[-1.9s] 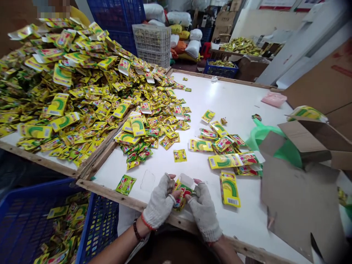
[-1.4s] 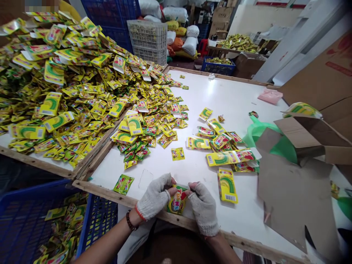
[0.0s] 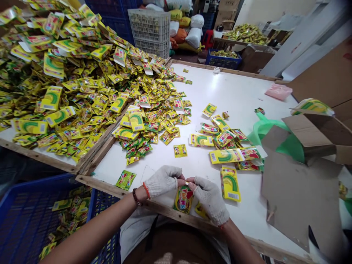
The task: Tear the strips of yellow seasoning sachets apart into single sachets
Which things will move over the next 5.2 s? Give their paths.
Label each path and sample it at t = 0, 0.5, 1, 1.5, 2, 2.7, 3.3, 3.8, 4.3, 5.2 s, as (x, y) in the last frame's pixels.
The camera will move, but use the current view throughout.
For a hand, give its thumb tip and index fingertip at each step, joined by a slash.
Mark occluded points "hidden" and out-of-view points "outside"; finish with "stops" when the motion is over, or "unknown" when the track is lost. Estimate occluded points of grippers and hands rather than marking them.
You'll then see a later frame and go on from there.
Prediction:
small yellow printed carton: (225, 155) (225, 155) (226, 156) (183, 174) (179, 194) (176, 196) (176, 198) hidden hidden hidden
small yellow printed carton: (230, 183) (230, 183) (230, 183) (230, 183) (230, 183) (230, 183) (230, 183) (209, 176) (183, 187) (182, 198)
left hand: (184, 182)/(184, 185) (186, 200)/(185, 206) (135, 183)/(138, 168) (183, 173)/(183, 173) (179, 187)/(177, 179) (177, 179)/(177, 184) (177, 187)/(176, 195) (165, 175)/(164, 166) (181, 180)/(175, 174) (182, 183)/(182, 186)
right hand: (191, 184)/(186, 182) (194, 204)/(184, 196) (230, 155)/(242, 147) (199, 178)/(202, 172) (188, 188)/(186, 183) (184, 183)/(180, 181) (185, 196)/(176, 189) (206, 180)/(216, 161) (189, 182)/(187, 174) (191, 185)/(184, 184)

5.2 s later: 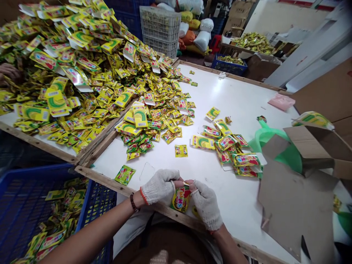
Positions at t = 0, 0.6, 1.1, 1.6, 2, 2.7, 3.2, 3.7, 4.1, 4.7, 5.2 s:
small yellow printed carton: (140, 117) (140, 117) (139, 114) (184, 164) (181, 191) (179, 194) (179, 195) (178, 197) hidden hidden hidden
small yellow printed carton: (128, 129) (128, 129) (128, 129) (128, 129) (128, 129) (128, 129) (128, 129) (128, 129) (121, 129) (180, 167) (180, 182)
left hand: (182, 182)/(182, 186) (179, 195)/(182, 201) (142, 115)/(134, 108) (176, 175)/(180, 172) (175, 176)/(169, 168) (180, 183)/(177, 186) (182, 180)/(181, 183) (177, 191)/(178, 195) (128, 134)/(137, 127) (173, 162)/(171, 152) (179, 178)/(176, 166)
right hand: (190, 185)/(184, 183) (193, 202)/(186, 193) (135, 220)/(127, 208) (181, 172)/(183, 160) (185, 183)/(190, 175) (189, 185)/(185, 185) (187, 183)/(183, 181) (189, 192)/(183, 186) (135, 223)/(125, 213) (185, 170)/(187, 166) (187, 186)/(189, 172)

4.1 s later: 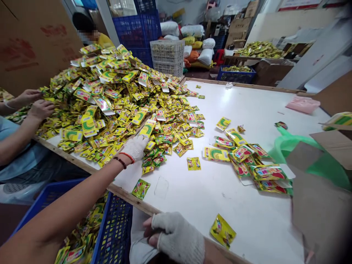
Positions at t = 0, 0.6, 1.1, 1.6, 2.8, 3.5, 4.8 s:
small yellow printed carton: (137, 144) (194, 180) (195, 197) (185, 204) (184, 198) (186, 201) (194, 198)
yellow sachet: (194, 164) (194, 164) (194, 164) (194, 164) (198, 179) (195, 184) hidden
green sachet: (141, 189) (141, 189) (141, 189) (141, 189) (143, 188) (188, 188) hidden
left hand: (143, 149)/(151, 142) (186, 176)/(183, 166) (193, 193)/(189, 180) (187, 191)/(194, 185) (143, 186)/(136, 185) (192, 190)/(189, 189) (186, 205)/(191, 192)
right hand: (152, 240)/(142, 228) (199, 184)/(200, 180) (203, 202)/(203, 187) (206, 190)/(202, 183) (202, 179)/(198, 174) (194, 185)/(193, 177) (207, 196)/(201, 195)

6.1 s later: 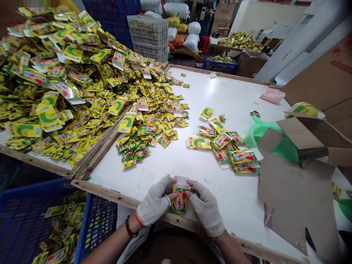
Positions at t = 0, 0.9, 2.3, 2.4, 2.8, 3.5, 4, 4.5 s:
small yellow printed carton: (127, 122) (127, 122) (175, 174) (173, 179) (167, 197) stops
bunch of yellow and green sachets: hidden hidden hidden hidden hidden hidden (170, 171) (177, 174)
left hand: (177, 195)/(176, 184) (178, 188)/(179, 192) (175, 173)/(175, 172) (172, 173)/(173, 176) (161, 153)/(161, 155) (145, 133)/(143, 132) (163, 166)/(161, 167) (170, 172)/(167, 174)
right hand: (189, 192)/(187, 183) (189, 190)/(183, 189) (180, 176)/(177, 175) (182, 178)/(180, 181) (168, 142)/(169, 142) (162, 144)/(165, 139) (173, 175)/(174, 173) (182, 172)/(181, 167)

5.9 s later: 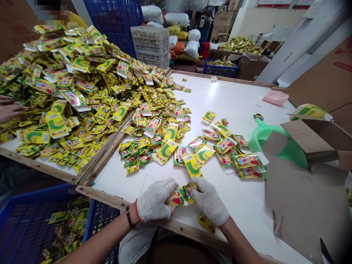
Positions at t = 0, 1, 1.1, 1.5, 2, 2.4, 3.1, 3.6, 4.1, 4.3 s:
small yellow printed carton: (175, 197) (181, 194) (182, 198) (181, 206) (179, 205) (179, 208) hidden hidden hidden hidden
small yellow printed carton: (193, 166) (193, 166) (193, 166) (193, 166) (193, 166) (193, 166) (180, 189) (182, 199) (185, 203) (185, 202)
left hand: (173, 207)/(177, 193) (182, 198)/(182, 181) (180, 196)/(177, 181) (180, 196)/(181, 194) (181, 186)/(177, 192) (182, 202)/(178, 208) (179, 188)/(183, 183) (181, 188)/(179, 180) (183, 191)/(184, 183) (186, 187)/(185, 189)
right hand: (190, 188)/(188, 187) (186, 194)/(183, 201) (193, 189)/(187, 184) (190, 195)/(186, 191) (188, 190)/(183, 189) (190, 206)/(181, 198) (191, 188)/(182, 185) (191, 192)/(191, 183) (194, 191)/(190, 181) (193, 191)/(188, 190)

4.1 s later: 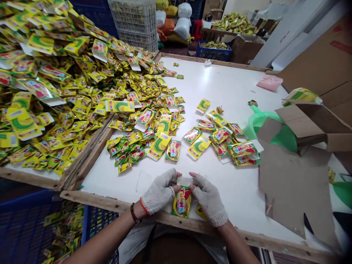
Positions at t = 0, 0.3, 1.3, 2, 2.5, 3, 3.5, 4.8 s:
small yellow printed carton: (173, 150) (173, 150) (173, 150) (172, 152) (175, 185) (183, 203) (184, 206) hidden
left hand: (179, 187)/(181, 178) (182, 183)/(182, 184) (179, 194)/(178, 186) unknown
right hand: (191, 185)/(187, 175) (190, 185)/(185, 185) (186, 190)/(181, 187) (175, 161)/(173, 149) (178, 196)/(180, 173) (190, 187)/(186, 182) (192, 189)/(187, 188) (150, 220)/(141, 206)

